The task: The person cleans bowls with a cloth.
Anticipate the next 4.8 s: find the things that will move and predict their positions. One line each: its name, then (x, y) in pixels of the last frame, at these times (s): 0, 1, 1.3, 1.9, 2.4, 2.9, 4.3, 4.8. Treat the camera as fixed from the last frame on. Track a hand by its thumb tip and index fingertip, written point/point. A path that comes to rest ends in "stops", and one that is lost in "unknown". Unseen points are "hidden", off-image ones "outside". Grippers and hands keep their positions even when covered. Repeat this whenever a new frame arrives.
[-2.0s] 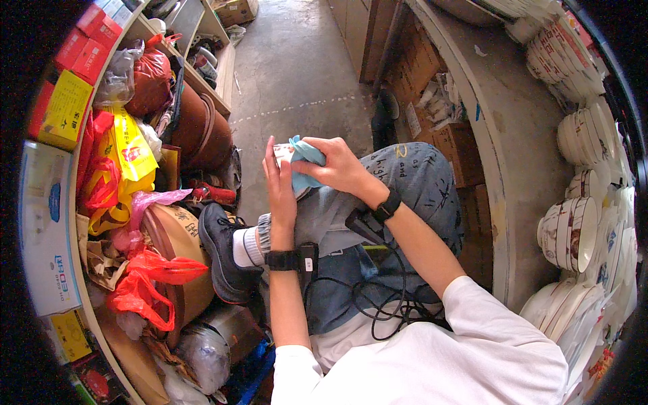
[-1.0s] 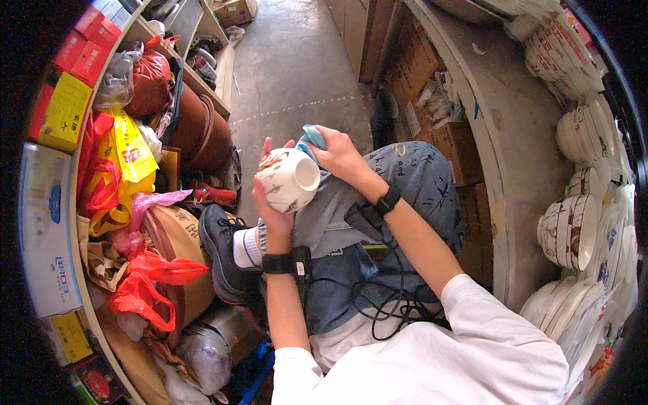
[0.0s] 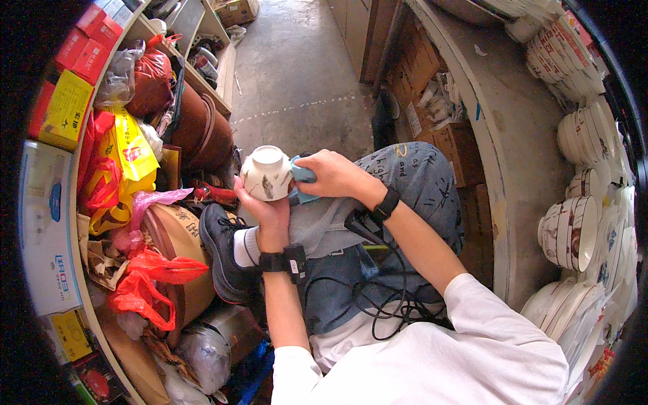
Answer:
white bowl with brown pattern and dark rim: (267, 174) (301, 177) (289, 177) (263, 176) (267, 174) (269, 175) (275, 175) (260, 176)
light blue cloth: (302, 176) (308, 149) (320, 136) (291, 156) (301, 156) stops
left hand: (234, 177)/(253, 155) (280, 164)/(291, 138) (251, 174)/(272, 139) (236, 179)/(232, 156) (242, 174)/(240, 150) (240, 177)/(243, 149) (245, 174)/(251, 144) (231, 183)/(232, 156)
right hand: (298, 187)/(301, 174) (302, 140)/(312, 133) (320, 126)/(330, 121) (294, 163)/(286, 153) (293, 164)/(291, 150) (293, 166)/(292, 156) (295, 163)/(296, 148) (295, 162)/(292, 143)

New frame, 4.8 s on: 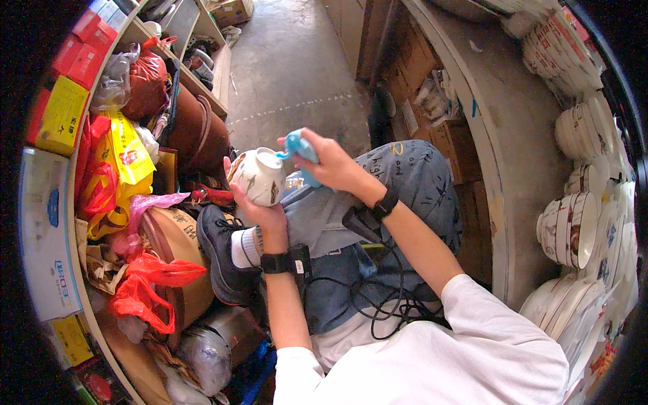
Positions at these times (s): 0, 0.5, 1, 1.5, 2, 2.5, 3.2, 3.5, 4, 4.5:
white bowl with brown pattern and dark rim: (257, 177) (275, 155) (276, 152) (302, 135) (282, 135) (560, 124) (593, 240) (588, 235) stops
light blue cloth: (301, 153) (308, 158) (302, 151) (326, 130) (353, 136) (383, 131) (404, 123) (403, 123) (379, 179) (385, 159)
left hand: (228, 185)/(229, 158) (257, 164)/(241, 152) (260, 171)/(246, 164) (320, 158)/(275, 128) (295, 146)/(247, 126) (582, 175)/outside (566, 268)/(612, 200) (561, 261)/(606, 199) (582, 169)/(590, 175) (577, 182)/(580, 180)
right hand: (291, 163)/(288, 144) (296, 160)/(296, 129) (287, 162)/(285, 142) (321, 137)/(328, 120) (350, 123)/(353, 110) (380, 127)/(388, 107) (397, 126)/(403, 113) (399, 124)/(403, 113) (406, 122)/(407, 113) (413, 116)/(412, 109)

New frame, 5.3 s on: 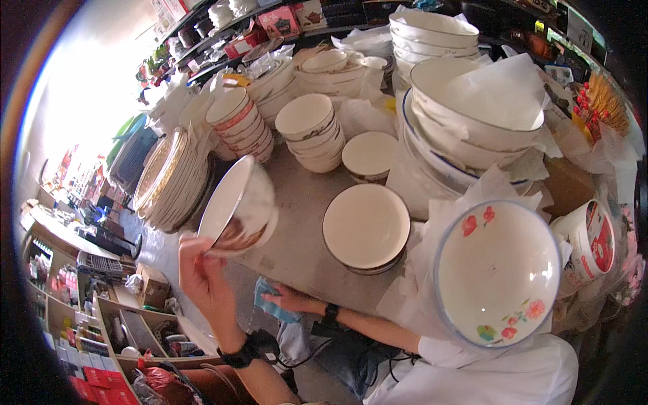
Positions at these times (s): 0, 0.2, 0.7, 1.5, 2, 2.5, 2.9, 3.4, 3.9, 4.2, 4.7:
light blue cloth: (273, 301) (276, 314) (275, 329) (252, 345) (252, 352) (241, 352) (234, 349) (237, 335) (234, 341) (240, 346) (243, 341)
white bowl with brown pattern and dark rim: (239, 208) (238, 288) (249, 335) (254, 361) (255, 364) (255, 362) (252, 360) (255, 347) (257, 350) stops
left hand: (218, 248)/(219, 247) (227, 315)/(226, 313) (258, 357)/(256, 355) (255, 360)/(254, 357) (261, 365)/(253, 363) (265, 365)/(252, 363) (262, 364)/(248, 362) (267, 354)/(249, 352) stops
right hand: (262, 294)/(262, 287) (260, 293)/(255, 302) (254, 324)/(249, 327) (258, 354)/(240, 345) (253, 356)/(243, 356) (249, 351)/(238, 351) (242, 350)/(231, 346) (248, 340)/(236, 336) (238, 346)/(239, 342) (235, 343)/(238, 346) (250, 343)/(239, 335)

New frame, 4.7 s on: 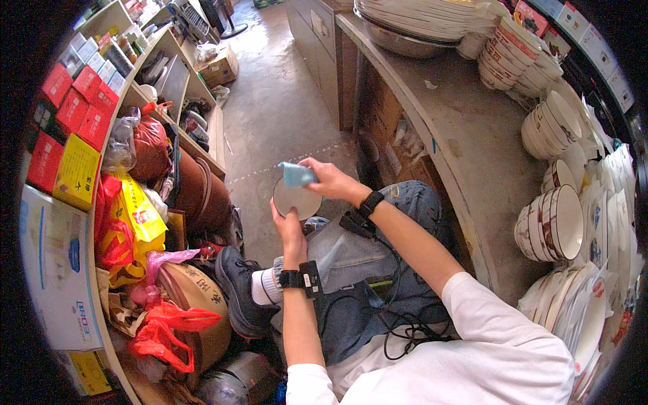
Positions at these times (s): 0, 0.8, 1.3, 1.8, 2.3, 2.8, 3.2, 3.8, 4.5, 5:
light blue cloth: (297, 175) (296, 155) (293, 162) (306, 189) (308, 187) (306, 181) stops
white bowl with brown pattern and dark rim: (298, 197) (300, 194) (283, 201) (290, 200) (294, 196) (290, 191) (293, 192) (294, 187) (292, 188) (296, 192)
left hand: (293, 208)/(278, 191) (297, 206)/(282, 193) (290, 208)/(275, 198) (288, 209)/(274, 194) (290, 205)/(277, 186) (296, 197)/(285, 191) (302, 200)/(290, 190) (296, 194)/(289, 188) (297, 196)/(284, 187) (296, 203)/(272, 184)
right hand: (302, 184)/(298, 166) (300, 171)/(297, 170) (313, 171)/(308, 173) (296, 190)/(290, 175) (301, 188)/(299, 178) (298, 179)/(293, 171) (302, 182)/(293, 170) (302, 178)/(293, 166) (304, 177)/(294, 166) (309, 181)/(294, 171)

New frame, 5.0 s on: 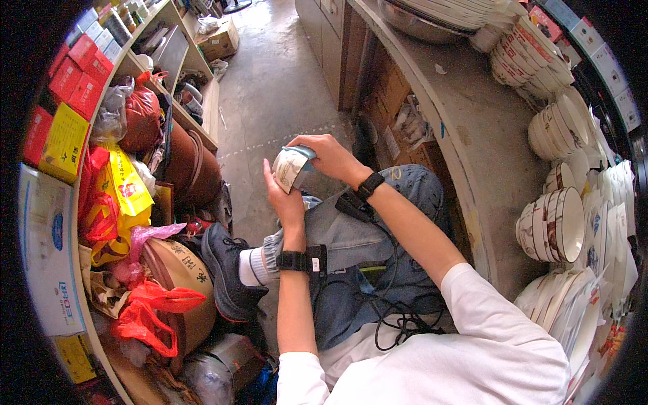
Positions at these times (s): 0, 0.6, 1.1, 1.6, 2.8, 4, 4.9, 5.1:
left hand: (289, 180)/(265, 159) (290, 180)/(276, 166) (292, 174)/(281, 164) (287, 170)/(278, 165) (285, 170)/(280, 167) (288, 179)/(274, 165) (290, 172)/(279, 169) (289, 172)/(282, 168)

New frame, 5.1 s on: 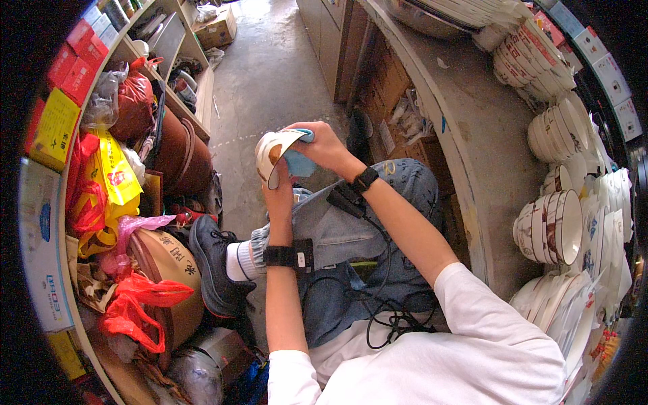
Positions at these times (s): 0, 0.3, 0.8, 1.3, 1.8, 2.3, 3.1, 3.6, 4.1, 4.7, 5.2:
light blue cloth: (300, 153) (303, 136) (301, 153) (298, 142) (300, 145) (295, 143) (300, 135) (299, 135) (299, 146) (302, 121) (288, 138)
white bowl with brown pattern and dark rim: (276, 156) (289, 157) (278, 156) (285, 158) (282, 149) (283, 159) (289, 155) (286, 155) (287, 157) (288, 166) (289, 164)
left hand: (285, 161)/(278, 157) (287, 166)/(276, 154) (275, 163)/(271, 157) (284, 166)/(279, 156) (285, 159)/(284, 154) (282, 165)/(275, 153) (281, 167)/(269, 153) (284, 165)/(275, 152) (276, 166)/(264, 147) (282, 162)/(293, 157) (271, 161)/(293, 157)
right hand: (291, 147)/(282, 133) (294, 144)/(286, 128) (285, 153)/(279, 134) (293, 141)/(280, 131) (292, 136)/(287, 124) (298, 142)/(282, 131) (298, 141)/(288, 126) (295, 143)/(287, 127) (294, 144)/(286, 130) (305, 111)/(296, 110) (279, 160)/(273, 136)

